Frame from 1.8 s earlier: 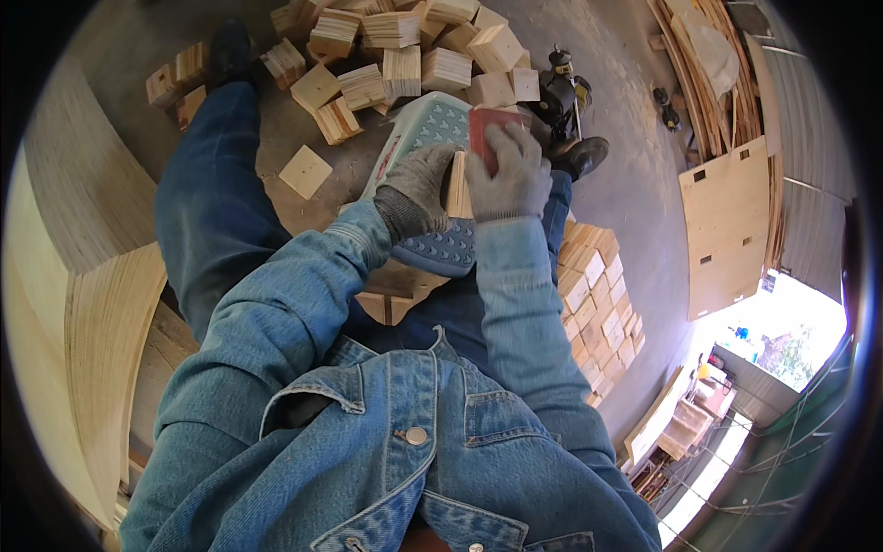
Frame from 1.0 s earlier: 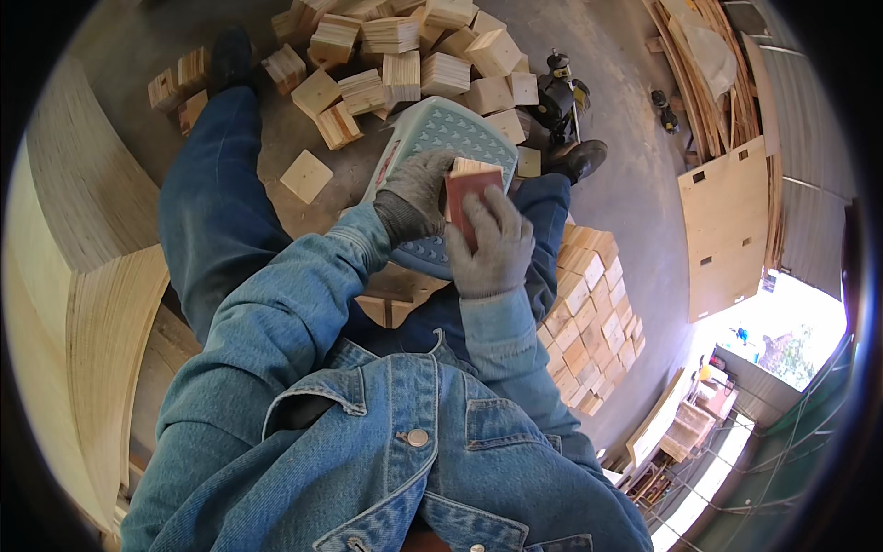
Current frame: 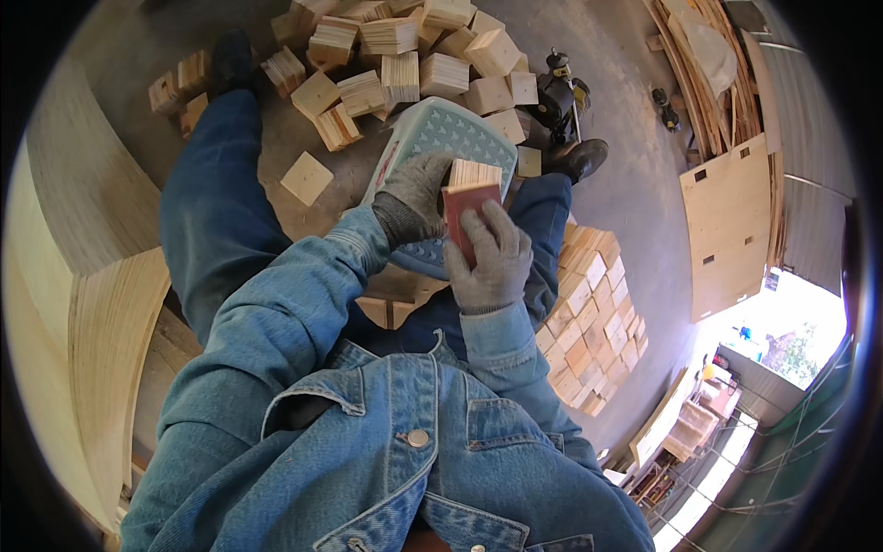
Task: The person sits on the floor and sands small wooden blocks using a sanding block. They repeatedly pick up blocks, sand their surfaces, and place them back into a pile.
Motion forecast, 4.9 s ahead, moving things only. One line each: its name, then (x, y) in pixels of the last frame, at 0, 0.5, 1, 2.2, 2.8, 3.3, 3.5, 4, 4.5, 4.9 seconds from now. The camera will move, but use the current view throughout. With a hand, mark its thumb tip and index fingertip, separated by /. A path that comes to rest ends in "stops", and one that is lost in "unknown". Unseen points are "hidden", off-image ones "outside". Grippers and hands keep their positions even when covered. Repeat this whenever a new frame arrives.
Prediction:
layered plywood block: (472, 185) (465, 191) (476, 188) (473, 191) (469, 199) (471, 200) stops
red sanding block: (472, 224) (489, 124) (475, 231) (477, 212) (500, 171) (491, 216) (507, 153) (499, 213) (508, 196) (517, 196)
right hand: (452, 247)/(467, 213) (469, 147)/(492, 117) (452, 256)/(469, 222) (455, 234)/(474, 203) (475, 192)/(497, 160) (471, 237)/(489, 204) (487, 171)/(506, 143) (474, 235)/(498, 201) (488, 214)/(511, 186) (500, 204)/(528, 181)

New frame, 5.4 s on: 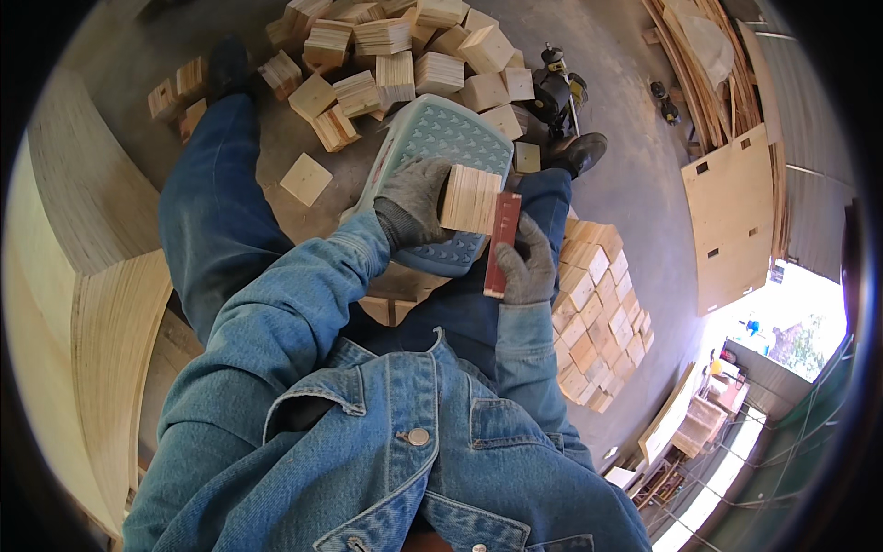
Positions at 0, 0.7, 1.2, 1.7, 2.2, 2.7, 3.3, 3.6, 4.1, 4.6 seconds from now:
red sanding block: (502, 244) (504, 216) (503, 225) (502, 201) (493, 246) (511, 187) (495, 249) (503, 217) (506, 217) (503, 243)
right hand: (495, 245)/(516, 219) (508, 213)/(517, 195) (507, 221)/(517, 201) (512, 194)/(513, 178) (506, 243)/(507, 222) (518, 182)/(521, 165) (505, 247)/(507, 226) (512, 214)/(516, 195) (508, 216)/(520, 196) (500, 242)/(517, 218)

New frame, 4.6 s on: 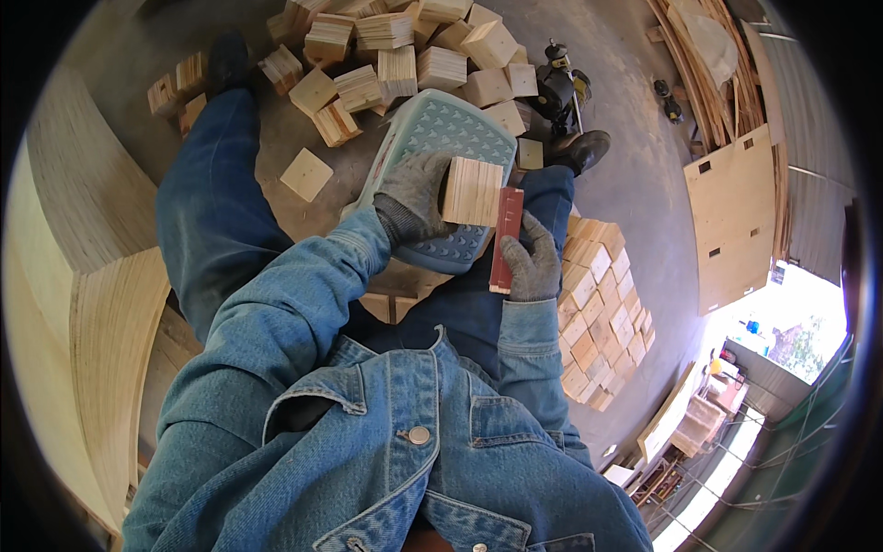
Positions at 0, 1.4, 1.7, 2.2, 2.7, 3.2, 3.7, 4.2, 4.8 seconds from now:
red sanding block: (506, 240) (518, 165) (517, 165) (508, 227) (523, 148) (507, 217) (510, 209) (515, 174) (498, 209)
right hand: (503, 239)/(520, 215) (497, 181)/(521, 149) (496, 179)/(520, 147) (485, 244)/(507, 212) (501, 161)/(524, 133) (482, 236)/(507, 201) (489, 226)/(511, 194) (493, 188)/(518, 156) (475, 229)/(497, 193)

